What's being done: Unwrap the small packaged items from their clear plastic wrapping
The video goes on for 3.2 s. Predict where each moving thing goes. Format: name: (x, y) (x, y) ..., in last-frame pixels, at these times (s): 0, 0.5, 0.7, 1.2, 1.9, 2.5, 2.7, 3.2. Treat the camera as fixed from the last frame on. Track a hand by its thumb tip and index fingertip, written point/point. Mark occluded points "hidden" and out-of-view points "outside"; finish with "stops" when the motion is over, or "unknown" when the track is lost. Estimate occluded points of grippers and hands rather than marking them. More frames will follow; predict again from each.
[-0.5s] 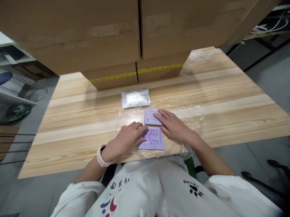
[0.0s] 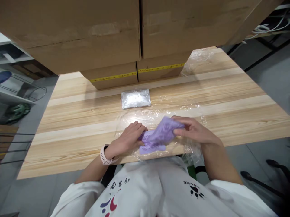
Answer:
pair of purple sachets: (159, 135) (168, 137) (191, 135) (175, 138) (173, 129) (188, 128) (156, 125) (162, 134)
clear plastic wrap sheet: (162, 130) (162, 130) (162, 130) (158, 127) (155, 139) (142, 129) (153, 129) (153, 134)
left hand: (144, 141)/(146, 133) (148, 127)/(151, 128) (152, 132)/(153, 127) (163, 108)/(155, 114) (164, 137)/(165, 113) (146, 117)/(142, 116) (149, 117)/(150, 116) (155, 131)/(152, 124)
right hand: (171, 129)/(166, 127) (175, 139)/(173, 138) (196, 136)/(193, 134) (180, 139)/(175, 137) (176, 132)/(173, 130) (191, 126)/(190, 122) (166, 125)/(167, 118) (188, 110)/(174, 100)

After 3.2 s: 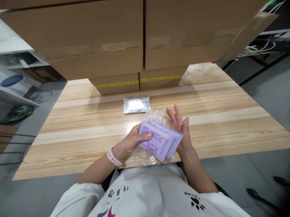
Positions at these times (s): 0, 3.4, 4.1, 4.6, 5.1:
stack of silver foil pouches: (137, 105) (137, 105) (140, 105) (141, 112) (140, 120)
clear plastic wrap sheet: (137, 105) (137, 105) (140, 105) (141, 109) (138, 120)
left hand: (154, 135)/(151, 129) (191, 109)/(193, 106) (141, 101)/(142, 95) (136, 114)/(131, 98) (133, 119)/(132, 109)

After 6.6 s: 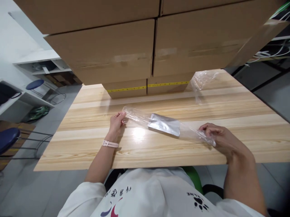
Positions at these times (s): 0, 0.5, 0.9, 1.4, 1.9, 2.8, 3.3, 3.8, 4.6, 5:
stack of silver foil pouches: (164, 125) (164, 126) (164, 126) (162, 133) (159, 127) (159, 128) (158, 128) (162, 128) (160, 133) (161, 134)
clear plastic wrap sheet: (167, 126) (167, 128) (163, 127) (151, 131) (154, 126) (161, 127) (158, 121) (155, 118) (170, 127) (168, 127)
left hand: (128, 112)/(124, 115) (125, 116)/(123, 118) (122, 119)/(119, 117) (109, 115)/(108, 113) (120, 115)/(115, 111) (151, 126)/(151, 120) (143, 104)/(145, 106) (165, 128)/(168, 120) (158, 140)/(161, 141) (152, 134)/(155, 135)

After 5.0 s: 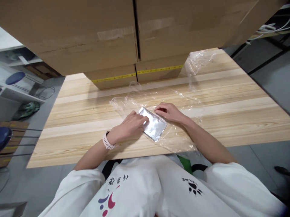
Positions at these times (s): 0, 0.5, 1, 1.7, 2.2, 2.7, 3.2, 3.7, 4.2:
stack of silver foil pouches: (152, 124) (149, 123) (149, 123) (150, 123) (151, 123) (156, 114) (168, 98) (166, 103) (154, 109)
clear plastic wrap sheet: (161, 116) (161, 116) (154, 121) (153, 123) (153, 123) (153, 123) (151, 120) (140, 105) (150, 102)
left hand: (143, 125)/(146, 126) (123, 141)/(122, 146) (119, 136)/(118, 135) (155, 137)/(148, 118) (154, 138)/(147, 115) (149, 132)/(138, 105) (155, 124)/(154, 111) (134, 92)/(132, 96) (151, 100)/(149, 95)
right hand: (156, 112)/(155, 114) (156, 111)/(155, 113) (156, 112)/(155, 113) (153, 117)/(161, 120) (150, 125)/(153, 122) (160, 110)/(158, 108) (169, 102)/(166, 99) (167, 105)/(162, 104) (155, 110)/(153, 110)

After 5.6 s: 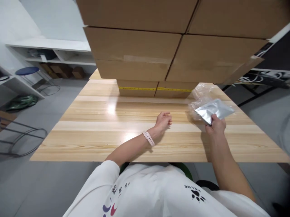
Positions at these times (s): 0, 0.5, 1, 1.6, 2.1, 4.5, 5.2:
stack of silver foil pouches: (214, 111) (216, 91) hidden hidden hidden hidden hidden
clear plastic wrap sheet: (203, 107) (208, 90) hidden hidden hidden hidden hidden
plastic-wrapped purple packet: hidden hidden hidden hidden hidden (119, 102) (151, 103)
small red and white box in clear wrap: hidden hidden hidden hidden hidden (124, 111) (157, 115)
right hand: (211, 115)/(216, 111) (211, 93)/(215, 91) (192, 84)/(193, 81) (195, 85)/(197, 81) (170, 109)/(168, 109) (117, 125)/(116, 128) (157, 119)/(157, 114)

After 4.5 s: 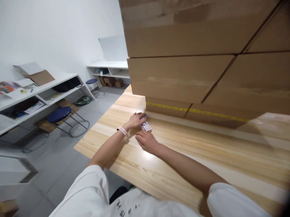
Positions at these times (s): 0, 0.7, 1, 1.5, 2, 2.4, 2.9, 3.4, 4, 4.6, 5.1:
plastic-wrapped purple packet: (143, 116) (178, 125) (171, 119) (176, 124) stops
small red and white box in clear wrap: (147, 127) (184, 141) (190, 142) (195, 142) (182, 148) (189, 152) (189, 149) (190, 154) (190, 154) (190, 158) (191, 154)
left hand: (147, 119)/(147, 115) (176, 128)/(178, 119) (164, 121)/(171, 113) (184, 145)/(194, 128) (173, 134)/(172, 131) (168, 137)/(161, 143) (174, 147)/(176, 139) (169, 140)/(170, 137) (181, 160)/(179, 157) (186, 174)/(185, 179) (187, 181)/(185, 185)
right hand: (137, 139)/(136, 141) (184, 146)/(184, 140) (189, 143)/(188, 137) (197, 152)/(193, 139) (202, 158)/(195, 150) (218, 158)/(216, 165) (204, 155)/(204, 146) (208, 153)/(204, 149) (199, 166)/(198, 164) (196, 164)/(191, 158) (199, 161)/(197, 154)

